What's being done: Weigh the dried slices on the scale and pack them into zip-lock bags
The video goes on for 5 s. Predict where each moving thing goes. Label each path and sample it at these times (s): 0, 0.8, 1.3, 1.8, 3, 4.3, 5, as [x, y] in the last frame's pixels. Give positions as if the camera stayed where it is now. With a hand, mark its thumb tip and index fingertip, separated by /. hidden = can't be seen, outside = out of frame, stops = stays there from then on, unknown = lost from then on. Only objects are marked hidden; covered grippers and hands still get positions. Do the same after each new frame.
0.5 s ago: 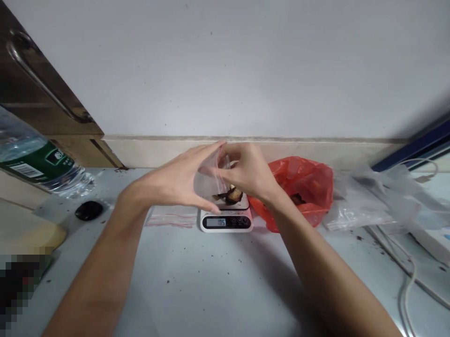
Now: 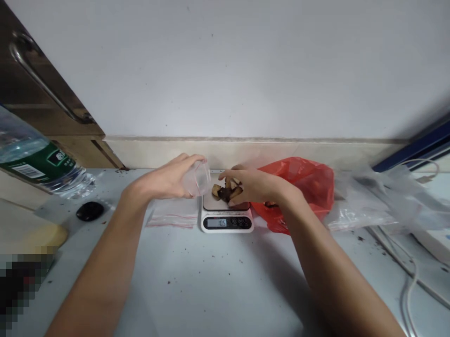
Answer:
clear zip-lock bag: [198, 180] [205, 183] [200, 184] [200, 180] [204, 174] [224, 186] [299, 188]
bunch of brown dried slices: [231, 191] [226, 168] [210, 170] [190, 192] [196, 189] [224, 199] [292, 198]
dark dried slice with tan end: [224, 195] [224, 195] [224, 195] [224, 195] [211, 179] hidden hidden
left hand: [193, 195]/[204, 163] [221, 203]/[217, 172] [221, 197]/[217, 169] [217, 192]/[211, 159] [215, 166]/[218, 157] [222, 154]/[216, 166] [338, 144]/[333, 156]
right hand: [233, 200]/[218, 182] [221, 183]/[214, 172] [225, 181]/[211, 174] [230, 164]/[222, 160] [220, 171]/[230, 172] [226, 164]/[244, 173] [293, 179]/[291, 189]

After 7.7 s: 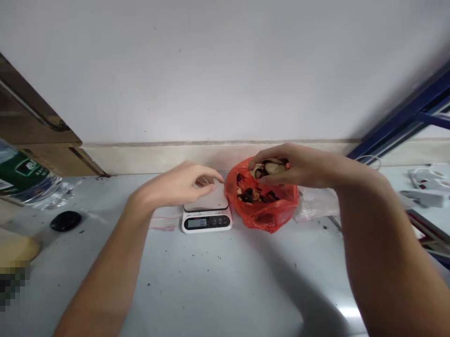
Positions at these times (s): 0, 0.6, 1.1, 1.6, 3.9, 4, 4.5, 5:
clear zip-lock bag: hidden hidden hidden hidden [159, 196] [159, 196] [161, 196] [168, 181]
bunch of pale dried slices: [271, 168] [192, 193] stops
small brown dried slice: hidden hidden hidden hidden [219, 173] [218, 173] [214, 184] [206, 192]
left hand: [213, 188]/[222, 188] [167, 198]/[173, 190] [167, 202]/[172, 196] [164, 207]/[168, 203] [152, 201]/[159, 197] [152, 201]/[159, 197] [155, 200]/[160, 198] [169, 177]/[162, 173]
right hand: [262, 179]/[247, 178] [208, 198]/[189, 195] [213, 187]/[199, 180] [245, 189]/[245, 197] [219, 176]/[211, 174] [219, 178]/[211, 176] [214, 188]/[207, 185] [195, 177]/[182, 177]

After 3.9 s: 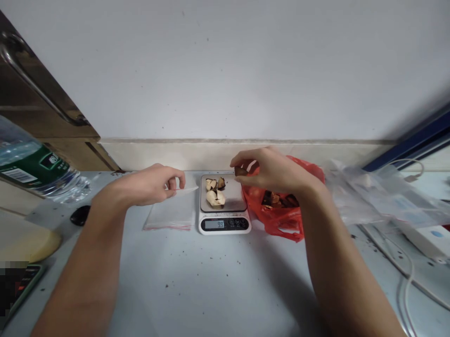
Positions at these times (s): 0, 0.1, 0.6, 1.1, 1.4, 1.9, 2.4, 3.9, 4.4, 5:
clear zip-lock bag: [177, 194] [177, 194] [179, 194] [188, 179] [196, 177] [196, 171] [182, 178] [181, 193] [170, 188] [178, 189]
bunch of pale dried slices: [215, 192] [215, 192] [215, 192] [215, 192] [215, 192] [215, 192] [213, 189] [173, 207] [159, 203] [166, 203]
small brown dried slice: [241, 172] [241, 172] [234, 184] [229, 192] [229, 192] [229, 192] hidden hidden hidden hidden
left hand: [171, 199]/[176, 195] [170, 199]/[176, 195] [173, 198]/[177, 196] [190, 175]/[182, 170] [193, 161]/[187, 158] [215, 188]/[208, 150] [196, 190]/[187, 161] [203, 197]/[207, 179] [182, 191]/[183, 163] [189, 195]/[193, 166]
right hand: [240, 176]/[231, 173] [241, 177]/[231, 175] [233, 188]/[225, 185] [217, 175]/[203, 175] [209, 176]/[210, 184] [204, 159]/[213, 163] [206, 204]/[208, 178] [217, 187]/[184, 157] [210, 193]/[198, 195] [221, 176]/[226, 177]

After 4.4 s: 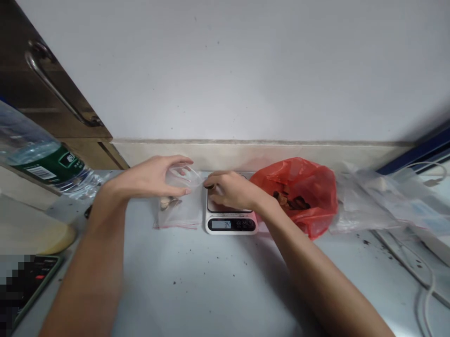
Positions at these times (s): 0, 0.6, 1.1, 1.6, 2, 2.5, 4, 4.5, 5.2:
clear zip-lock bag: [179, 187] [187, 189] [198, 186] [208, 172] [222, 176] [225, 184] [289, 177] [386, 184] [412, 197]
red plastic bag of dried slices: [296, 197] [296, 197] [296, 197] [296, 197] [296, 197] [296, 197] [296, 197] [296, 197] [322, 197]
bunch of pale dried slices: [169, 201] [176, 202] [193, 200] [207, 189] [223, 195] [224, 194] [279, 193] hidden hidden
left hand: [191, 190]/[191, 163] [198, 194]/[201, 166] [212, 192]/[212, 164] [212, 156]/[205, 135] [218, 149]/[215, 151] [231, 162]/[233, 169] [309, 141]/[303, 151] [316, 210]/[295, 213] [312, 230]/[304, 229]
right hand: [217, 193]/[206, 195] [229, 176]/[234, 178] [234, 177]/[214, 172] [221, 160]/[242, 165] [233, 157]/[260, 159] [222, 163]/[233, 172] [306, 191]/[291, 177] [404, 189]/[383, 167] [340, 201]/[317, 208]

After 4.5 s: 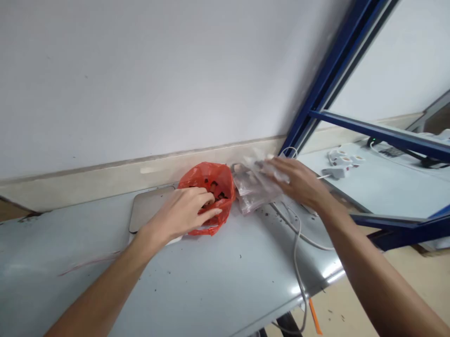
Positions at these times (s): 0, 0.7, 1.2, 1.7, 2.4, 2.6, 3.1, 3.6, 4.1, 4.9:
clear zip-lock bag: [266, 172] [282, 177] stops
red plastic bag of dried slices: [207, 197] [207, 198] [203, 186] [205, 204] [200, 201] stops
bunch of dark dried slices: hidden hidden hidden hidden hidden [197, 195] [195, 183] [206, 187] [139, 209] [145, 210]
left hand: [216, 207]/[206, 214] [212, 226]/[208, 226] [176, 204]/[189, 204] [203, 265]/[192, 242] [170, 203]/[179, 205] [182, 215]/[188, 217] [176, 207]/[182, 202] [139, 203]/[151, 184] [110, 223]/[118, 210] [113, 221]/[127, 206]
right hand: [269, 174]/[261, 161] [228, 195]/[217, 205] [222, 193]/[216, 203] [204, 195]/[218, 205] [197, 208]/[194, 197] [201, 201]/[198, 201] [203, 186]/[191, 186] [206, 190]/[192, 188] [153, 207]/[136, 208] [164, 192]/[150, 187]

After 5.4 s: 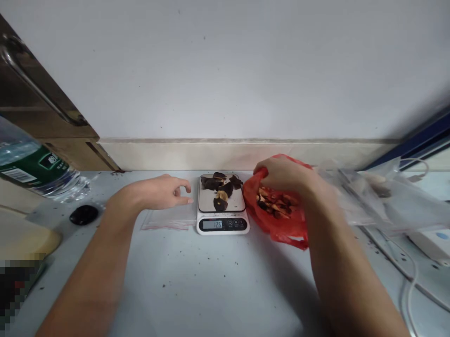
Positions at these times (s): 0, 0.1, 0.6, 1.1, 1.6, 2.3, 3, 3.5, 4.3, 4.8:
clear zip-lock bag: hidden hidden hidden hidden [169, 215] [168, 214] [166, 210] [170, 194] [174, 187] [177, 187]
thin dried slice: [236, 182] [236, 182] [236, 182] [241, 169] hidden hidden hidden hidden hidden hidden
flat dark dried slice: hidden hidden hidden hidden hidden hidden [231, 178] [245, 174] [239, 184] hidden
left hand: [193, 201]/[188, 198] [193, 200]/[188, 197] [195, 200]/[190, 198] [190, 195]/[187, 192] [180, 227]/[181, 210] [168, 217]/[177, 216] [160, 210]/[170, 212] [165, 192]/[166, 192] [172, 183]/[172, 184] [171, 188]/[172, 187]
right hand: [269, 186]/[254, 178] [273, 181]/[258, 177] [249, 179]/[230, 167] [245, 169]/[239, 173] [254, 174]/[240, 170] [237, 185]/[224, 182] [244, 172]/[230, 167] [260, 167]/[244, 163] [249, 177]/[235, 175] [234, 181]/[222, 182]

